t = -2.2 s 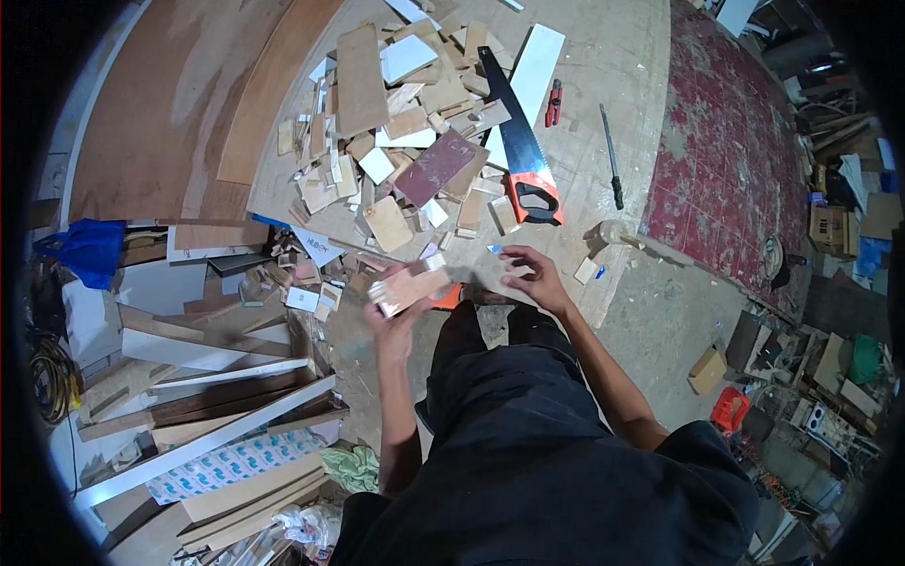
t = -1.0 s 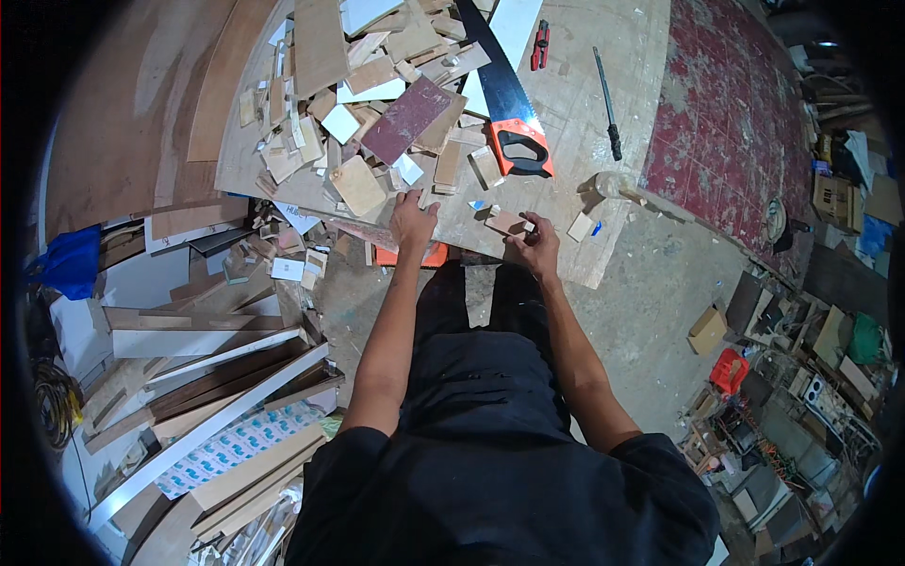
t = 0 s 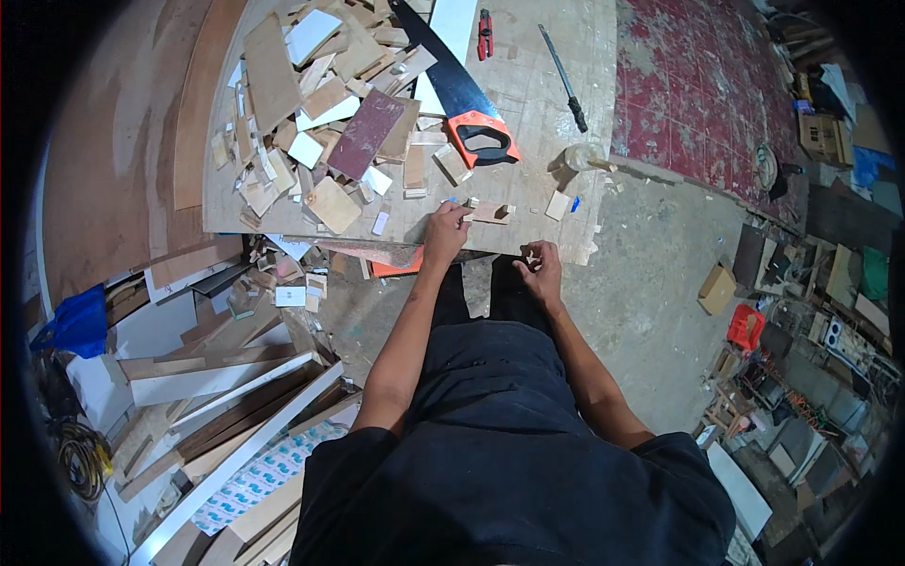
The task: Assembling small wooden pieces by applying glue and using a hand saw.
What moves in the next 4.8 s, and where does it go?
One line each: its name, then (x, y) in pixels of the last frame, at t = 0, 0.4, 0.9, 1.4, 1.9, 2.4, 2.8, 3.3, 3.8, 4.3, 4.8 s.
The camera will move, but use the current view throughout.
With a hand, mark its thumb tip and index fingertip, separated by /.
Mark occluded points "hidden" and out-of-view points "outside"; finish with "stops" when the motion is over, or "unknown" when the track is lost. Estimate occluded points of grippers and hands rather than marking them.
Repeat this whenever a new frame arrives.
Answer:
small square wooden peg: (464, 214) (466, 215) (466, 231) (541, 277) (602, 259) (626, 198) (684, 207) (719, 219) (736, 224) (748, 246) (765, 277)
flat wooden glue stick: (600, 164) (600, 164) (600, 164) (605, 163) (600, 164) (656, 166) (706, 203) (716, 218) (741, 230) (762, 244) (745, 254)
left hand: (470, 224)/(469, 211) (470, 224)/(467, 210) (462, 237)/(453, 223) (511, 293)/(511, 243) (552, 289)/(544, 247) (575, 222)/(569, 187) (609, 232)/(604, 182) (634, 256)/(642, 200) (644, 258)/(656, 209) (643, 270)/(648, 219) (651, 270)/(667, 238)
right hand: (517, 262)/(530, 247) (522, 266)/(533, 251) (538, 252)/(550, 243) (595, 165)/(611, 155) (601, 164)/(608, 158) (699, 172)/(686, 165) (769, 202)/(743, 184) (782, 206)/(753, 188) (802, 243)/(786, 206) (817, 267)/(804, 227) (808, 269)/(789, 224)

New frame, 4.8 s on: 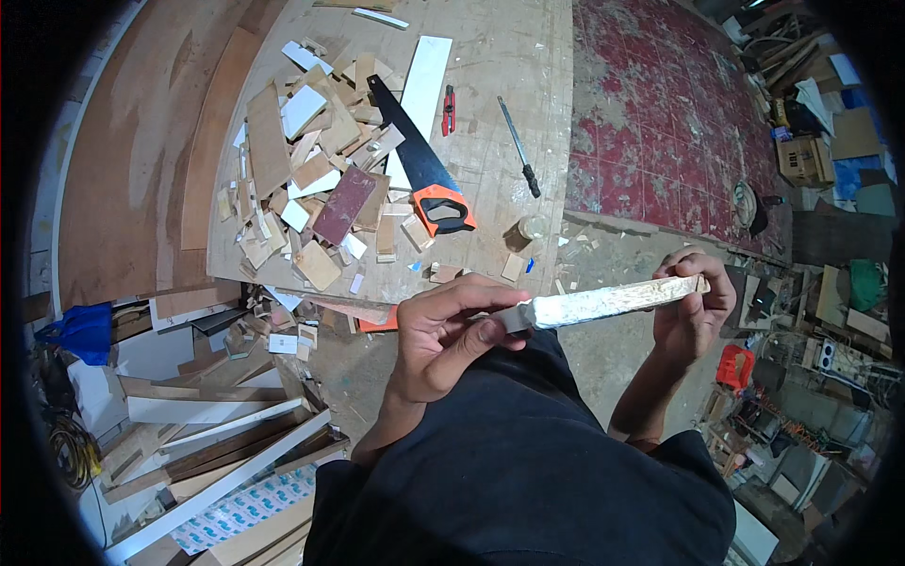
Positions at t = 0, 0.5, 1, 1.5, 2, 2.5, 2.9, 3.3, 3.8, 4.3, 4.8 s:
small square wooden peg: (513, 317) (524, 326) (526, 336) (517, 344) (513, 347) (431, 321) (378, 327) (389, 309) (422, 283) (430, 280) (431, 280)
flat wooden glue stick: (618, 299) (633, 306) (631, 310) (616, 316) (660, 304) (592, 239) (555, 225) (548, 229) stops
left hand: (498, 320)/(518, 294) (499, 330)/(526, 309) (498, 337)/(530, 318) (491, 343)/(520, 321) (494, 353)/(512, 325) (437, 340)/(426, 302) (390, 342)/(372, 314) (394, 319)/(382, 298) (425, 289)/(422, 279) (429, 288)/(431, 275) (432, 286)/(431, 274)
right hand: (696, 301)/(680, 261) (709, 308)/(692, 268) (704, 310)/(686, 272) (691, 314)/(676, 277) (716, 314)/(696, 275) (616, 241)/(615, 239) (565, 223)/(572, 221) (548, 233)/(558, 223) (527, 264)/(532, 263) (503, 288)/(509, 288) (501, 291)/(507, 292)

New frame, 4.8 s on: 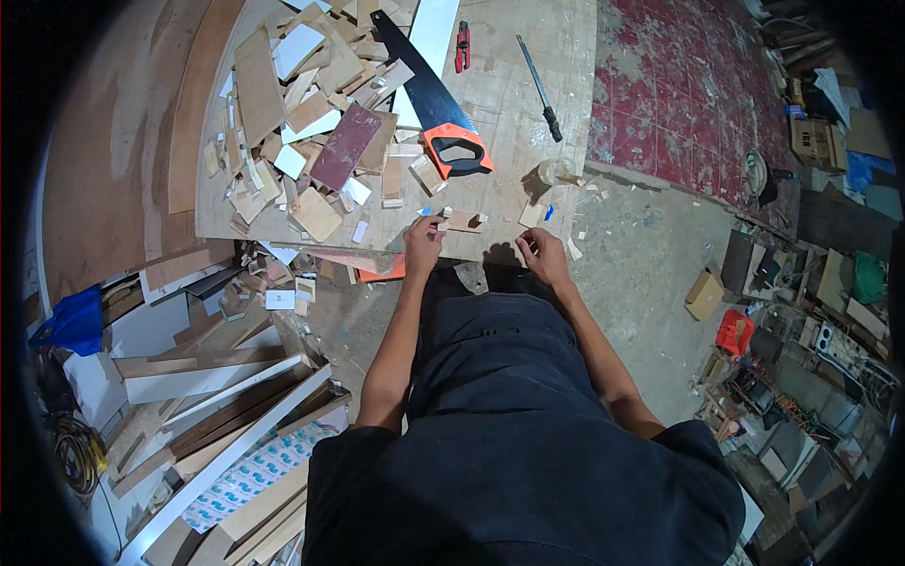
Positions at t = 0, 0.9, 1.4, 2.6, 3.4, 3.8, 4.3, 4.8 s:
right hand: (519, 240)/(524, 240) (518, 241)/(524, 241) (519, 243)/(524, 241) (508, 247)/(514, 238) (488, 244)/(496, 214) stops

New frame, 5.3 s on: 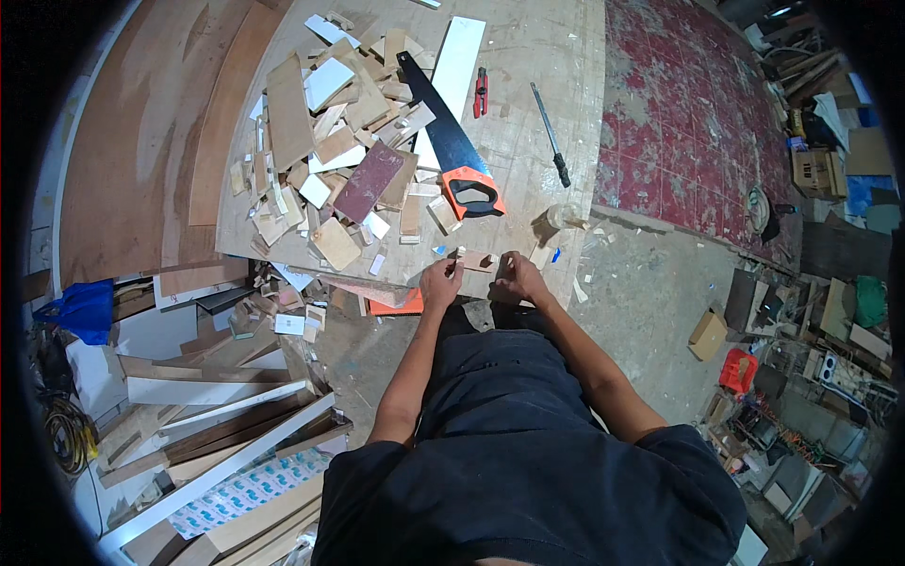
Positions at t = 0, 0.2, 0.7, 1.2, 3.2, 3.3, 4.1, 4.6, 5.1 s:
small square wooden peg: (458, 263) (459, 263) (458, 264) (459, 263) (430, 293) (430, 295) (548, 240) (640, 263) (642, 261)
flat wooden glue stick: (578, 222) (578, 222) (578, 222) (578, 222) (577, 217) (578, 218) (641, 216) (697, 270) (708, 272)
left hand: (461, 263)/(455, 264) (461, 262)/(455, 264) (461, 263)/(454, 265) (464, 265)/(453, 263) (433, 301)/(427, 295) (432, 302)/(427, 297) (541, 254)/(537, 233) (625, 274)/(642, 243) (628, 273)/(644, 240)
right hand: (498, 283)/(506, 257) (498, 283)/(506, 256) (497, 285)/(505, 258) (497, 285)/(504, 257) (574, 220)/(583, 213) (574, 220)/(584, 213) (680, 225)/(671, 220) (751, 267)/(737, 252) (765, 274)/(750, 253)

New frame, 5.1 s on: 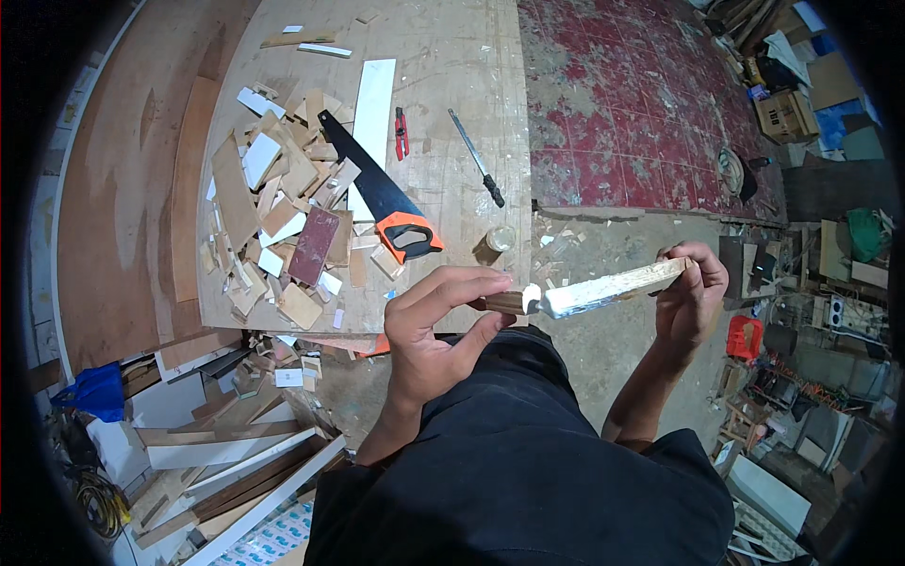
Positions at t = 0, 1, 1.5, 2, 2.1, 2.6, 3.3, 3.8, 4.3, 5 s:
small square wooden peg: (512, 301) (506, 315) (513, 327) stops
flat wooden glue stick: (617, 286) (630, 301) (649, 278) (610, 296) stops
left hand: (503, 314)/(503, 281) (515, 336)/(509, 300) (494, 330)/(513, 311) (486, 322)/(513, 318) (485, 322)/(513, 319) (488, 323)/(515, 317) (485, 323)/(512, 312) stops
right hand: (694, 270)/(674, 248) (701, 299)/(705, 264) (726, 287)/(721, 244) (690, 288)/(679, 252) (686, 291)/(679, 254) (699, 299)/(690, 260) (692, 296)/(682, 258) (694, 294)/(682, 257) stops

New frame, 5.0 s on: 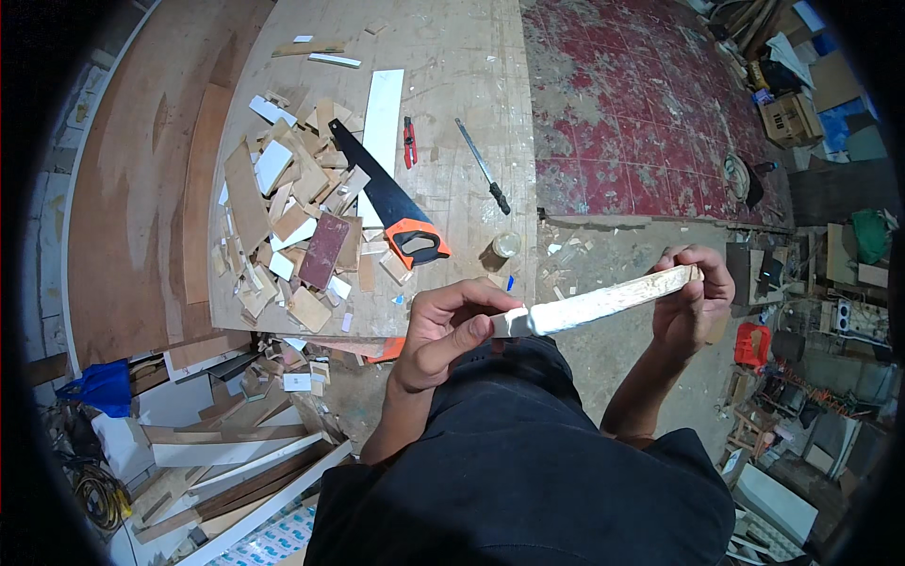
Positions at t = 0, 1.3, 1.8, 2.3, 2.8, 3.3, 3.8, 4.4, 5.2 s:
small square wooden peg: (511, 323) (511, 316) (516, 314) (518, 309) (515, 305) (513, 308) (517, 307) (518, 310) (513, 318)
flat wooden glue stick: (614, 299) (604, 305) (626, 290) (633, 296) (601, 300) (616, 283) (599, 296) (613, 293) (607, 296)
left hand: (485, 322)/(511, 307) (497, 328)/(499, 299) (498, 326)/(501, 299) (502, 319)/(501, 293) (504, 316)/(501, 289) (500, 316)/(498, 289) (504, 315)/(503, 290) (496, 316)/(509, 286) (488, 318)/(508, 296)
right hand: (693, 288)/(682, 253) (686, 303)/(676, 261) (705, 293)/(694, 256) (705, 295)/(689, 258) (682, 293)/(670, 257) (694, 275)/(676, 246) (673, 286)/(662, 256) (687, 284)/(672, 252) (683, 284)/(670, 253)

